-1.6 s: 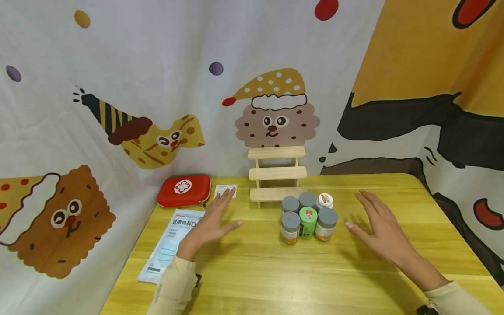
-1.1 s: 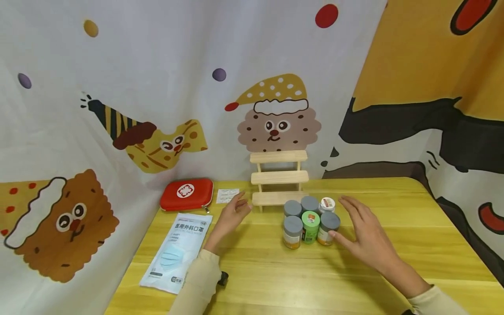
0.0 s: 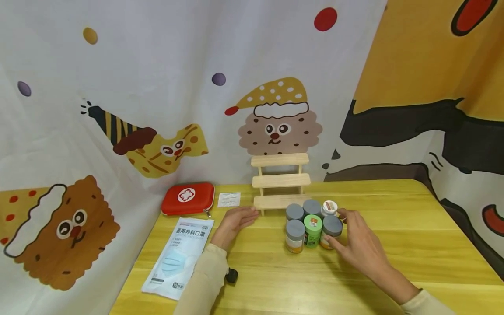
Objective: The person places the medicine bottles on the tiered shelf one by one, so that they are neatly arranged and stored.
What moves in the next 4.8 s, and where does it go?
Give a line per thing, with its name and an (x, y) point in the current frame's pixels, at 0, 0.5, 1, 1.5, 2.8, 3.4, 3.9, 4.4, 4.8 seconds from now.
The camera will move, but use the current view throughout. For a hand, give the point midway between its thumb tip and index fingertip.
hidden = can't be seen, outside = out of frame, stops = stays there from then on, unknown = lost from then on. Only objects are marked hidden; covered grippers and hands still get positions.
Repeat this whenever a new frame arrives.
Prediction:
gray-capped medicine bottle: (332, 232) (332, 232) (339, 229) (340, 212) (283, 158) (265, 149) (261, 147) stops
right hand: (335, 226) (334, 227) (342, 226) (344, 209) (285, 148) (267, 138) (263, 136) (262, 138) (272, 142)

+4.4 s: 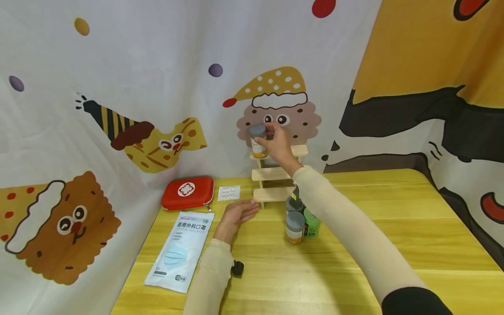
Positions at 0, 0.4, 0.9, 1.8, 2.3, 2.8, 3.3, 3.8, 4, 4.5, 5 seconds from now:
green medicine bottle: (311, 224) (311, 224) (311, 224) (311, 224) (311, 224) (312, 223) (312, 224) (312, 223) (313, 221) (314, 207) (312, 183)
right hand: (261, 131) (271, 136) (290, 149) (313, 195) (319, 210) (316, 217) (316, 219) (315, 219) (317, 217) (320, 204) (316, 176)

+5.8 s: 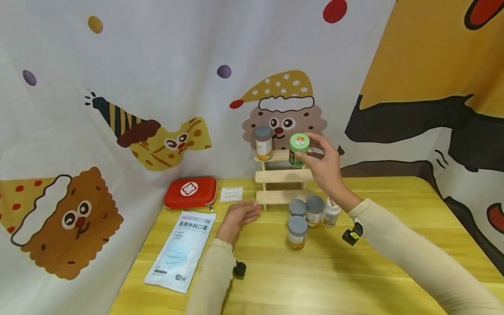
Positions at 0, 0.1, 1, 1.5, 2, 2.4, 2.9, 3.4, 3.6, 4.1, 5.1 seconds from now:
green medicine bottle: (298, 151) (296, 149) (282, 144) stops
right hand: (303, 143) (302, 142) (285, 136) (286, 133) (287, 133) (292, 141) (297, 164) (306, 188) (306, 198) (303, 222) (301, 228)

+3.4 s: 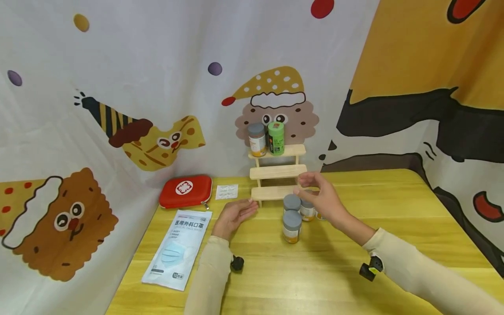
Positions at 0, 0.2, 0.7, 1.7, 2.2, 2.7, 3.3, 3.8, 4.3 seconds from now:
gray-capped medicine bottle: (291, 227) (291, 227) (291, 227) (292, 227) (292, 226) (295, 213) (303, 189) (305, 167) (308, 142)
right hand: (299, 183) (299, 193) (296, 216) (295, 223) (294, 220) (299, 207) (307, 180) (309, 157) (313, 131)

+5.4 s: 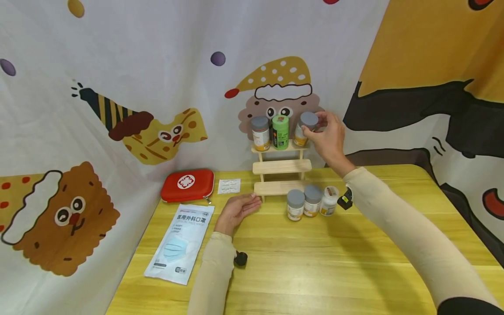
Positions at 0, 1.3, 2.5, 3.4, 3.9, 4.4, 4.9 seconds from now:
right hand: (312, 121) (306, 119) (322, 132) (331, 171) (334, 182) (332, 190) (333, 192)

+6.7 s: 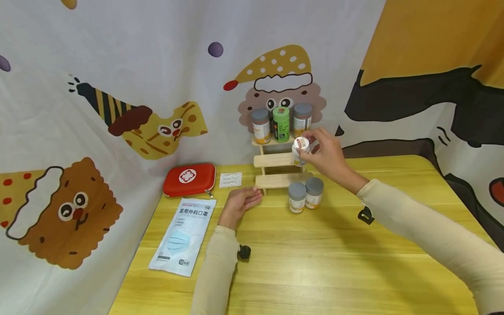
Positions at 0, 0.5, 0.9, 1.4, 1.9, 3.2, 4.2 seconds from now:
small white medicine bottle: (300, 151) (276, 149) (267, 152) (262, 149) stops
right hand: (303, 144) (277, 143) (268, 145) (263, 141) (263, 139) (279, 146) (307, 171)

